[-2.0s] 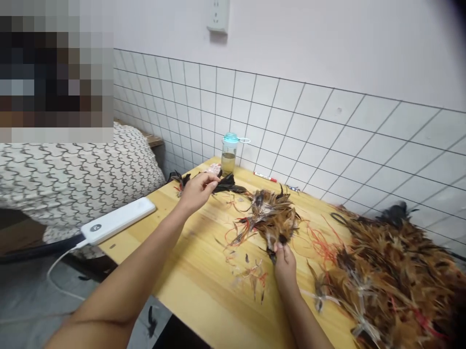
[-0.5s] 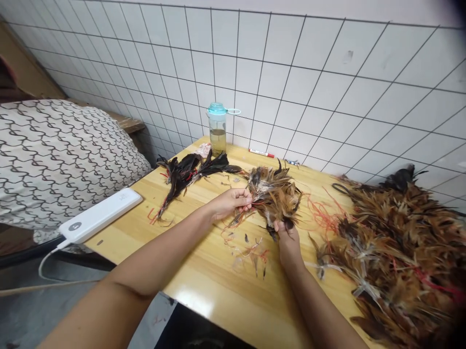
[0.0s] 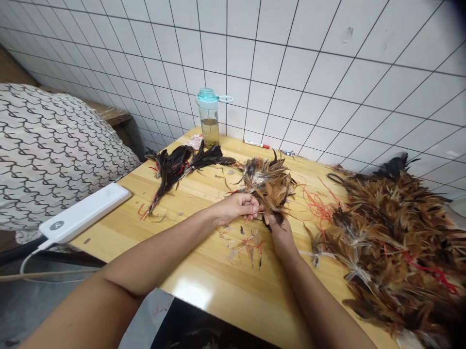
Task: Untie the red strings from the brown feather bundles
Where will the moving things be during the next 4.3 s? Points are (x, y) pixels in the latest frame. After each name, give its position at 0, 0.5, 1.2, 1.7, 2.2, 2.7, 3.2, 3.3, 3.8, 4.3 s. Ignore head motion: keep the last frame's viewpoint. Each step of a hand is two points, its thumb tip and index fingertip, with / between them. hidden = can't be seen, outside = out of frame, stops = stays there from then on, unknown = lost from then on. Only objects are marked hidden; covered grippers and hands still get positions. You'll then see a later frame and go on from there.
left hand: (264, 210)/(257, 211) (262, 213)/(260, 211) (262, 208)/(257, 207) (263, 214)/(260, 212) (263, 209)/(258, 210) (262, 208)/(260, 200) (257, 206)/(255, 205) (256, 205)/(255, 204) (258, 201)/(257, 200) (261, 199)/(257, 200)
right hand: (269, 213)/(268, 225) (278, 207)/(274, 217) unknown

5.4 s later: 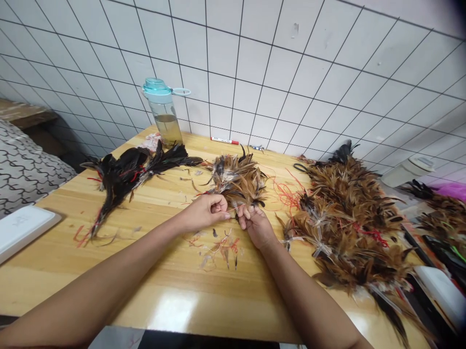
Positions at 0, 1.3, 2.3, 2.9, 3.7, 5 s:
left hand: (231, 216)/(222, 214) (234, 221)/(233, 227) (237, 220)/(235, 224) (237, 217)/(237, 222) (233, 207)/(233, 203) (236, 219)/(236, 223)
right hand: (245, 207)/(246, 216) (249, 212)/(244, 212) (252, 211)/(246, 215) (249, 209)/(248, 216) (241, 209)/(239, 219) (241, 216)/(238, 218)

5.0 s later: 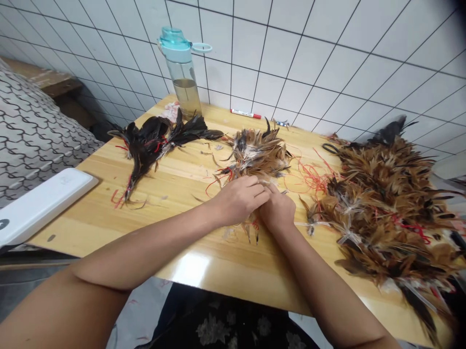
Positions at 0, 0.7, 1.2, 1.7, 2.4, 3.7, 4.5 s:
left hand: (262, 198)/(260, 202) (257, 190)/(255, 195) (261, 184)/(259, 189) (264, 190)/(258, 195) (263, 204)/(264, 199) (254, 193)/(252, 191) (258, 195)/(254, 193)
right hand: (263, 196)/(260, 197) (262, 194)/(265, 201) (256, 197)/(260, 202) (256, 202)/(254, 210) (264, 206)/(260, 218) (261, 189)/(263, 189) (262, 195)/(257, 194)

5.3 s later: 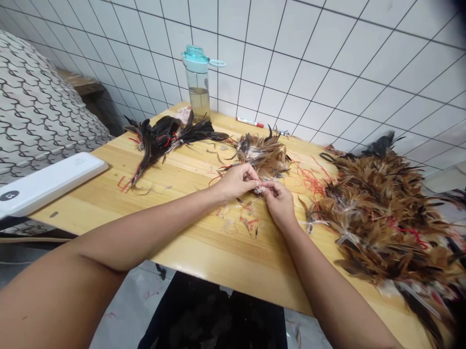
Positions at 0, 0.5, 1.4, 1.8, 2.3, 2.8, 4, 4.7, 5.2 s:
small brown feather bundle: (265, 175) (264, 176) (263, 177) (264, 178) (264, 179) (267, 180) (270, 176) (337, 198) (367, 238)
left hand: (261, 184)/(257, 181) (256, 186)/(259, 186) (257, 186)/(260, 189) (258, 188)/(261, 189) (254, 184)/(254, 187) (256, 187)/(255, 193) (259, 186)/(258, 188) (251, 179)/(253, 177) (247, 178)/(246, 180)
right hand: (261, 188)/(259, 187) (260, 190)/(258, 191) (259, 189)/(258, 188) (260, 191)/(259, 192) (263, 189)/(262, 190) (271, 185)/(270, 188) (267, 183)/(262, 195) (321, 206)/(316, 210) (366, 243)/(375, 245)

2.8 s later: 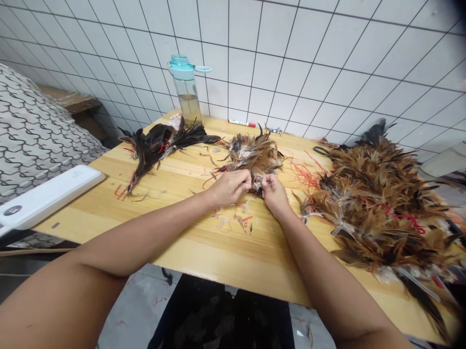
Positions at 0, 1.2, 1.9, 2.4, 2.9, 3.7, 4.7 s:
small brown feather bundle: (258, 176) (260, 173) (322, 187) (362, 227) (333, 204) hidden hidden
long red string: (210, 180) hidden hidden hidden hidden hidden (227, 172)
left hand: (247, 185)/(247, 190) (250, 183)/(249, 185) (241, 177)/(244, 175) (239, 176)/(238, 179) (231, 174)/(234, 175) (222, 167)/(223, 167) (230, 180)/(222, 179)
right hand: (263, 182)/(263, 185) (258, 180)/(255, 192) (307, 196)/(305, 201) (361, 232)/(371, 233) (330, 217)/(335, 214) (269, 189)/(265, 185) (244, 205)/(238, 205)

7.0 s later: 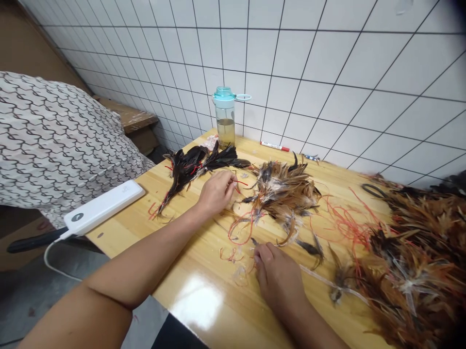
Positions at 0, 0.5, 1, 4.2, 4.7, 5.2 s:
long red string: (242, 226) (253, 212) (248, 112) outside stops
short red string piece: (241, 183) (223, 182) stops
left hand: (233, 183)/(235, 183) (249, 213)/(246, 214) (236, 91)/(224, 111) (308, 185)/(302, 169) (294, 168)/(292, 163) unknown
right hand: (261, 257)/(257, 261) (262, 255)/(257, 252) (270, 250)/(262, 239) unknown

